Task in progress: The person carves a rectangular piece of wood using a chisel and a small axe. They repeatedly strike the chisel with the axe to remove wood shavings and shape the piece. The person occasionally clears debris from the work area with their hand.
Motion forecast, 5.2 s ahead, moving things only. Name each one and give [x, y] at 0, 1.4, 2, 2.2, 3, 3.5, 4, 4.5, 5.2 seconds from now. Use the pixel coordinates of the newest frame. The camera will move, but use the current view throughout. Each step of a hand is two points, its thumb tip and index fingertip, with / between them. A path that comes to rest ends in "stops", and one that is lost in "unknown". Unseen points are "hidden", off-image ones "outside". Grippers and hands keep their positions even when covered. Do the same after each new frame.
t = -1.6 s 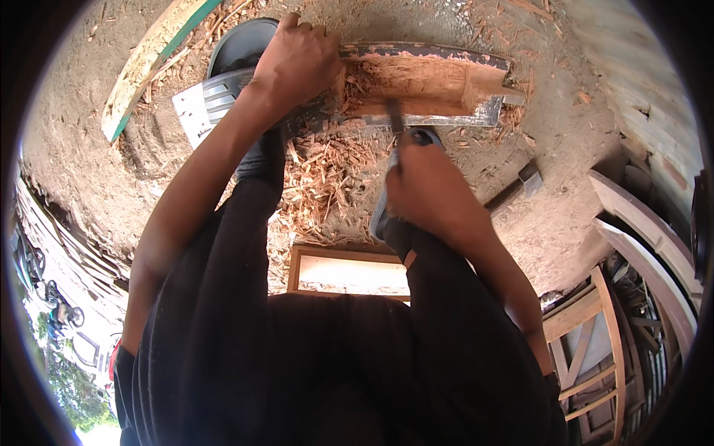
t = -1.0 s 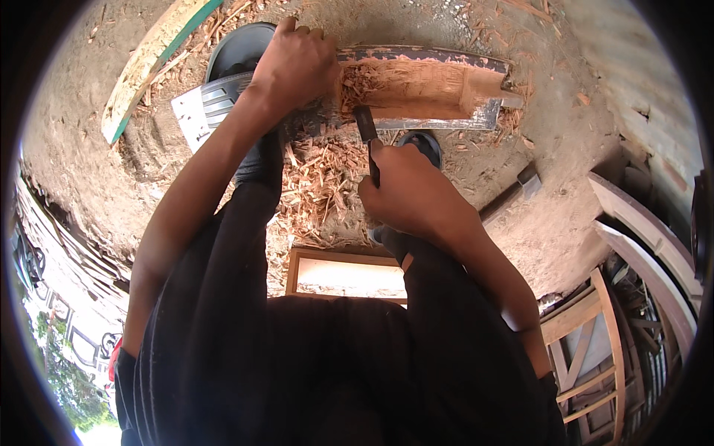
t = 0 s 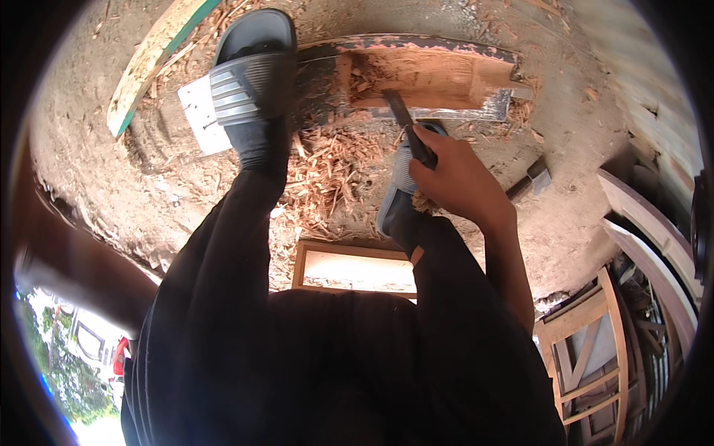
steel chisel with frayed wooden handle: [414, 140] [409, 137] [407, 137] [434, 126] [406, 101] [394, 107] [385, 120] [396, 126] [387, 136]
left hand: [287, 72]/[243, 54] [273, 85]/[242, 67] [284, 90]/[257, 63] [219, 115]/[223, 33] [301, 72]/[299, 31] [285, 67]/[280, 30] [283, 78]/[279, 41] [280, 97]/[276, 56] [275, 106]/[274, 67]
right hand: [418, 164]/[418, 128] [412, 158]/[418, 149] [410, 162]/[413, 149] [433, 148]/[431, 131] [403, 123]/[409, 84] [386, 124]/[389, 104] [387, 138]/[395, 132] [398, 145]/[397, 111] [391, 154]/[384, 127]

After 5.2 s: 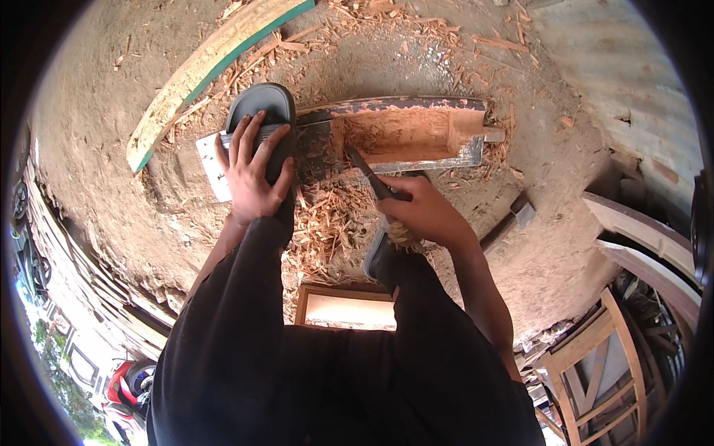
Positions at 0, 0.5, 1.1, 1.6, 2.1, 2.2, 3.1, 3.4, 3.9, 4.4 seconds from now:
steel chisel with frayed wooden handle: [378, 186] [398, 166] [373, 199] [395, 174] [396, 174] [403, 169] [428, 143] [424, 137] [433, 121] [435, 124]
left hand: [286, 159]/[287, 126] [288, 160]/[288, 128] [289, 158]/[289, 126] [289, 158]/[289, 126] [296, 156]/[296, 125] [319, 161]/[324, 130] [451, 173]/[449, 152] [453, 154]/[447, 133] [459, 141]/[449, 112] [452, 145]/[451, 114]
right hand: [381, 202]/[376, 179] [394, 194]/[387, 174] [374, 215]/[368, 191] [384, 200]/[381, 174] [413, 170]/[385, 174] [424, 164]/[394, 166] [500, 231]/[510, 239] [491, 221]/[501, 228] [507, 220]/[506, 224] [510, 216]/[510, 216]

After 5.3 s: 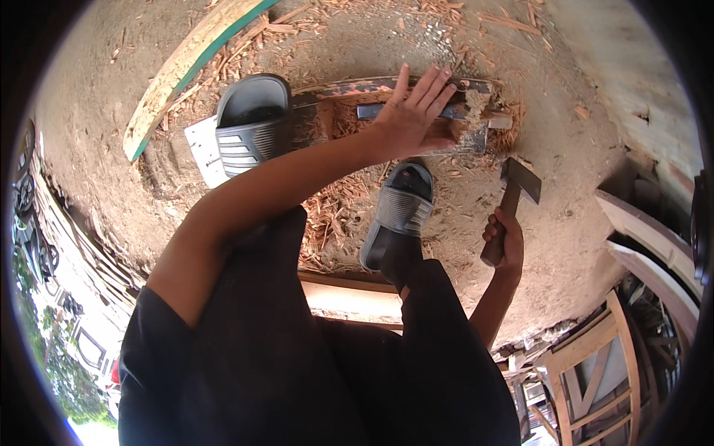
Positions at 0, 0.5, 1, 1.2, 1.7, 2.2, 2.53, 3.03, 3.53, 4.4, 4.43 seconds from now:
small axe with wooden handle: [510, 204] [486, 187] [485, 186] [483, 184] [468, 188] [468, 188] [478, 188] [535, 179] [533, 165] [491, 161] [482, 165]
left hand: [451, 142]/[451, 86] [313, 74]/[324, 60] [256, 349]/[293, 227] [214, 73]/[233, 45] unknown
right hand: [500, 208]/[497, 208] [480, 194]/[479, 195] [478, 192]/[478, 194] [475, 200]/[476, 203] [134, 324]/[157, 326] [460, 197]/[485, 199] [462, 192]/[463, 183] [516, 177]/[516, 170] [515, 176]/[520, 172] [491, 175]/[496, 171] [478, 183]/[483, 177]

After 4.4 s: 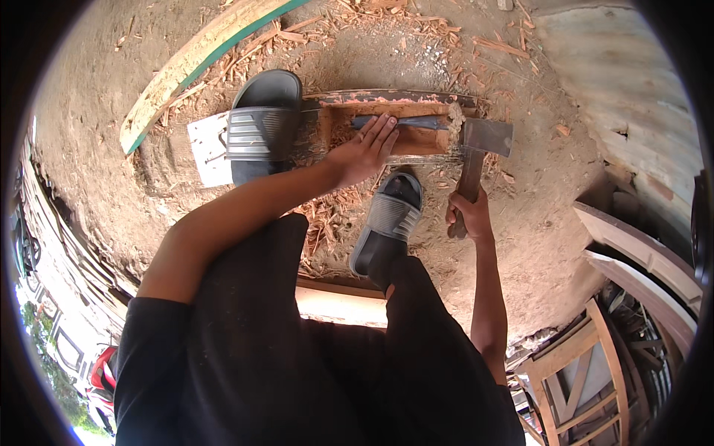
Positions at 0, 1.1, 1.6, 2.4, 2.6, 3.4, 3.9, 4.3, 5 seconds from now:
steel chisel with frayed wooden handle: [406, 122] [398, 116] [400, 118] [393, 119] [394, 119] [380, 127] stops
small axe with wooden handle: [472, 173] [556, 182] [476, 181] [488, 180] [591, 197] [576, 199] [536, 203] [438, 177] [438, 172]
hollowed wooden block with peeling paint: [331, 128] [331, 128] [331, 128] [331, 128] [331, 128] [331, 128] [314, 123] stops
left hand: [380, 153]/[392, 129] [374, 147]/[387, 125] [372, 147]/[385, 126] [370, 145]/[382, 126] [371, 148]/[382, 128] [180, 103]/[168, 101] [184, 136]/[188, 153] [182, 135]/[183, 149] [179, 133]/[181, 150]
right hand: [464, 191]/[468, 186] [531, 191]/[532, 188] [457, 201]/[462, 198] [472, 202]/[478, 197] [568, 187]/[564, 194] [534, 176]/[531, 175] [507, 217]/[510, 211] [413, 191]/[421, 188] [443, 180]/[444, 178]

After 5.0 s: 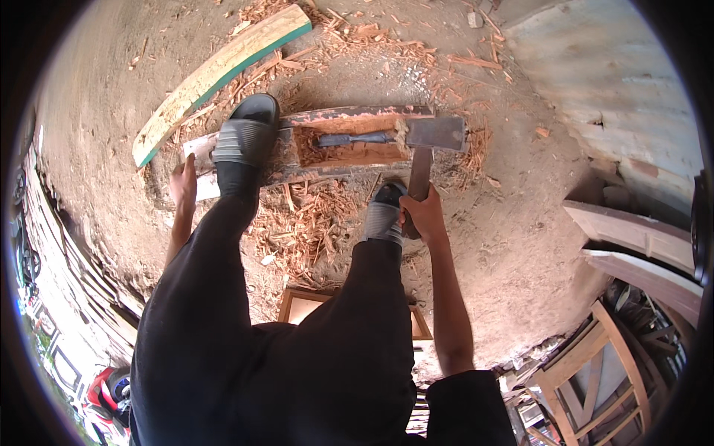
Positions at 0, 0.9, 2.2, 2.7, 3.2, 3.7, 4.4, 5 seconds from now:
steel chisel with frayed wooden handle: [364, 138] [364, 138] [409, 135] [409, 135] [335, 154] [468, 152] [439, 144] [445, 135]
small axe with wooden handle: [421, 171] [419, 184] [484, 222] stops
hollowed wooden block with peeling paint: [309, 146] [302, 141] [345, 145] [344, 147] [350, 144] stops
left hand: [188, 154]/[189, 171] [187, 158]/[183, 167] [227, 170]/[221, 173] [230, 167]/[222, 170] [299, 104]/[299, 91] [328, 124]/[333, 112] [339, 135]/[343, 123] [355, 125]/[360, 115]
right hand: [430, 187]/[431, 186] [399, 210]/[402, 211] [437, 126]/[448, 125] [436, 127]/[445, 123] [304, 188]/[318, 155] [502, 142]/[498, 128] [494, 141]/[480, 127] [477, 123]/[472, 111]

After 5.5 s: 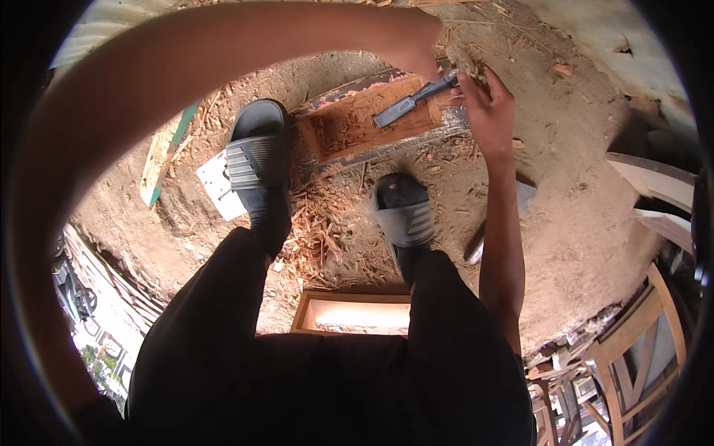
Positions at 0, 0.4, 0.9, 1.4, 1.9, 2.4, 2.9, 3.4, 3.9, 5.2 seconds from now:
steel chisel with frayed wooden handle: [428, 90] [428, 98] [439, 106] [445, 105] [434, 106] [435, 127] [437, 123] [435, 120] [429, 121] [427, 117]
small axe with wooden handle: [491, 226] [491, 226] [491, 226] [495, 218] [501, 204] [488, 139] [398, 93] [502, 119] [413, 84] [458, 94]
left hand: [425, 77]/[412, 53] [468, 101]/[456, 85] [477, 110]/[459, 104] [474, 115]/[464, 105] [476, 112]/[466, 102] [481, 133]/[471, 116] [484, 128]/[474, 102] [480, 120]/[468, 85] stops
right hand: [457, 78]/[462, 69] [474, 89]/[474, 73] [513, 206]/[526, 211] [488, 215]/[493, 218] [488, 214]/[486, 210] [549, 203]/[546, 195] [524, 185]/[524, 177] [569, 172]/[563, 172] [534, 156]/[532, 159] [556, 157]/[553, 157]

